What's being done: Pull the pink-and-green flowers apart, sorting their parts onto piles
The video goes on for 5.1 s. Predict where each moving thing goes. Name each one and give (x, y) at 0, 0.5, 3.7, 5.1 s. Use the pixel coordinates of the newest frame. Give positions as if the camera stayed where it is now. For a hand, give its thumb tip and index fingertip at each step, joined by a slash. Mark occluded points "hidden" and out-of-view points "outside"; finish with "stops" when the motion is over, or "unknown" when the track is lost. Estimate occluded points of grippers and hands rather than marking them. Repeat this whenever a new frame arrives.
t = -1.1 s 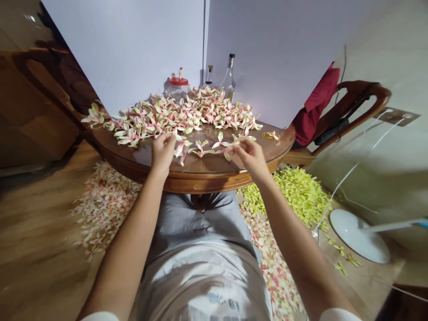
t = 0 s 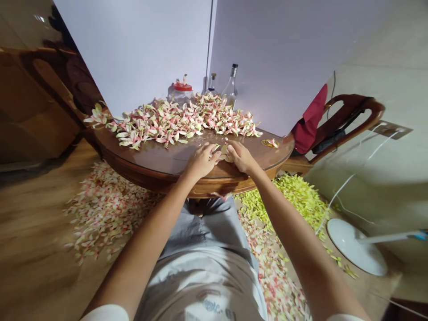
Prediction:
bunch of loose pink-and-green petals: (223, 153) (246, 184) hidden hidden
left hand: (219, 152)/(218, 146) (256, 209)/(258, 195) (201, 105)/(206, 112) (217, 118)/(219, 118)
right hand: (228, 146)/(224, 142) (251, 189)/(243, 180) unknown

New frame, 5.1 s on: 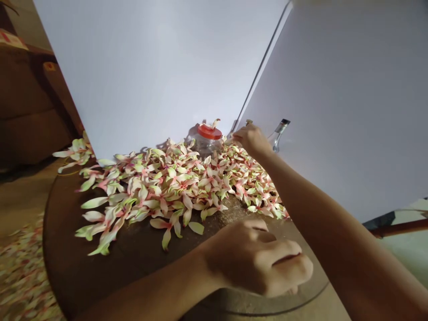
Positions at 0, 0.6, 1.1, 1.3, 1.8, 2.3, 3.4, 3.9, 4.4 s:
three-petal pink-and-green flower layer: hidden (275, 191) (261, 204) (251, 199) (244, 197) (246, 199) (251, 196) (246, 196) (247, 198)
left hand: (302, 272)/(301, 263) (258, 202)/(261, 188) (251, 210)/(254, 198) (244, 204)/(240, 205) (229, 201)/(230, 203) (238, 200)/(232, 203) (254, 206)/(246, 202) (242, 206)/(235, 202) (239, 202)/(236, 206)
right hand: (235, 133)/(234, 136) (273, 190)/(274, 196) (259, 203)/(255, 205) (261, 198)/(250, 199) (252, 207)/(248, 194) (255, 205)/(248, 198) (262, 202)/(255, 202) (256, 202)/(251, 188) (255, 203)/(254, 213)

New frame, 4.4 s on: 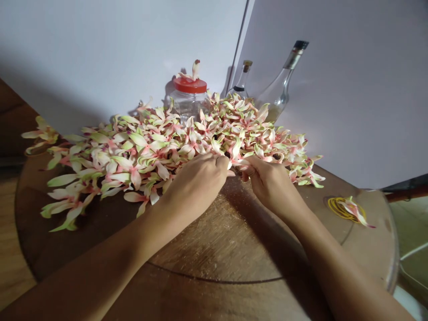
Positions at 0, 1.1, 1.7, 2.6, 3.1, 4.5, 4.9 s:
left hand: (223, 167)/(222, 172) (222, 171)/(224, 170) (234, 172)/(231, 177) (229, 172)/(232, 171) (228, 169)/(232, 166) (226, 168)/(228, 163) (233, 160)/(235, 151)
right hand: (246, 167)/(245, 178) (240, 165)/(239, 162) (249, 161)/(241, 155) (251, 172)/(242, 174) (246, 168)/(244, 174) (240, 168)/(236, 160) (239, 166)/(237, 164)

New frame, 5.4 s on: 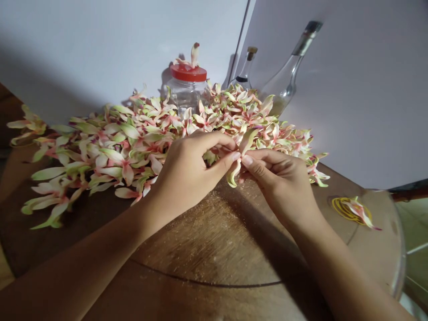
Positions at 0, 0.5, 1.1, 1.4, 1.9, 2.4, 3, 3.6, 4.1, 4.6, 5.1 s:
three-petal pink-and-green flower layer: (239, 158) (237, 158) (237, 169) (238, 169) (239, 172) (234, 169) (231, 172) (239, 171) (256, 154) (236, 259) (236, 259)
three-petal pink-and-green flower layer: hidden hidden hidden hidden hidden hidden hidden (223, 147) (218, 133) (244, 145) (258, 156)
left hand: (232, 153)/(239, 150) (234, 152)/(238, 152) (230, 163)/(234, 171) (230, 165)/(235, 173) (229, 169)/(231, 181) (219, 156)/(225, 165) (237, 166)/(231, 163) (215, 153)/(212, 170) (203, 117)/(195, 143) (231, 151)/(227, 160) (240, 168)/(249, 166)
right hand: (242, 160)/(237, 160) (242, 161)/(236, 166) (236, 174)/(231, 174) (240, 175)/(232, 174) (235, 175)/(244, 187) (244, 165)/(245, 178) (238, 173)/(246, 186) (249, 166)/(250, 181) (270, 154)/(269, 178) (254, 178)/(255, 177) (255, 166)/(249, 161)

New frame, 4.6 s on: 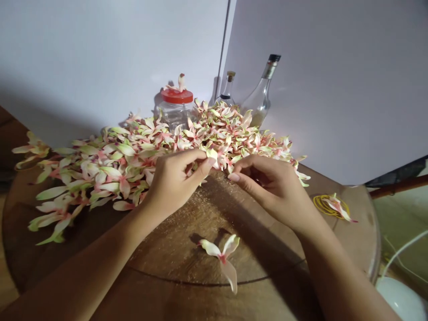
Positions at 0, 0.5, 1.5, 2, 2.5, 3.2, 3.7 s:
three-petal pink-and-green flower layer: (215, 158) (226, 166) (216, 177) (220, 173) (223, 188) (221, 262) (221, 262)
white-and-green petal piece: hidden hidden hidden hidden (154, 132) (227, 168) (219, 179)
left hand: (211, 162)/(209, 170) (219, 176)/(226, 173) (216, 172)/(218, 176) (212, 169)/(215, 174) (142, 123)/(146, 139) (223, 174)/(229, 174) (227, 175)/(225, 179)
right hand: (228, 183)/(232, 182) (228, 173)/(226, 169) (221, 172)/(224, 160) (224, 178)/(225, 164) (227, 172)/(231, 165) (225, 177)/(227, 177) (226, 178)/(227, 183)

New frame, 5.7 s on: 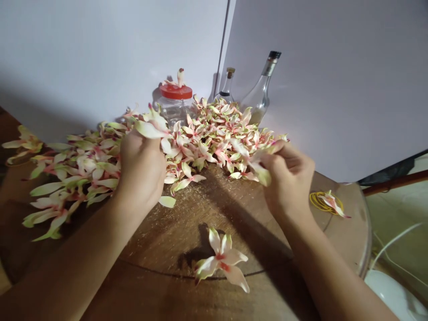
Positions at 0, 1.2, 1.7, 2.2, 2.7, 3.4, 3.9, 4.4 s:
three-petal pink-and-green flower layer: (219, 257) (232, 256) (229, 200) (221, 185) (222, 183) (185, 137) (243, 232) (243, 232)
white-and-green petal piece: (156, 128) (257, 240) stops
pink-and-green petal piece: (256, 160) (294, 245) stops
pale pink flower piece: hidden hidden hidden hidden hidden (238, 157) (257, 146) (227, 164)
left hand: (165, 118)/(172, 132) (239, 269)/(235, 270) (232, 190)/(232, 186) (221, 172)/(224, 174) (222, 171)/(224, 177) (164, 123)/(168, 137) (230, 180)/(228, 178) (224, 170)/(226, 167)
right hand: (262, 155)/(265, 162) (256, 163)/(273, 179) (240, 192)/(244, 198) (229, 176)/(226, 185) (230, 172)/(224, 181) (243, 157)/(248, 168) (274, 139)/(270, 153) (226, 174)/(229, 164)

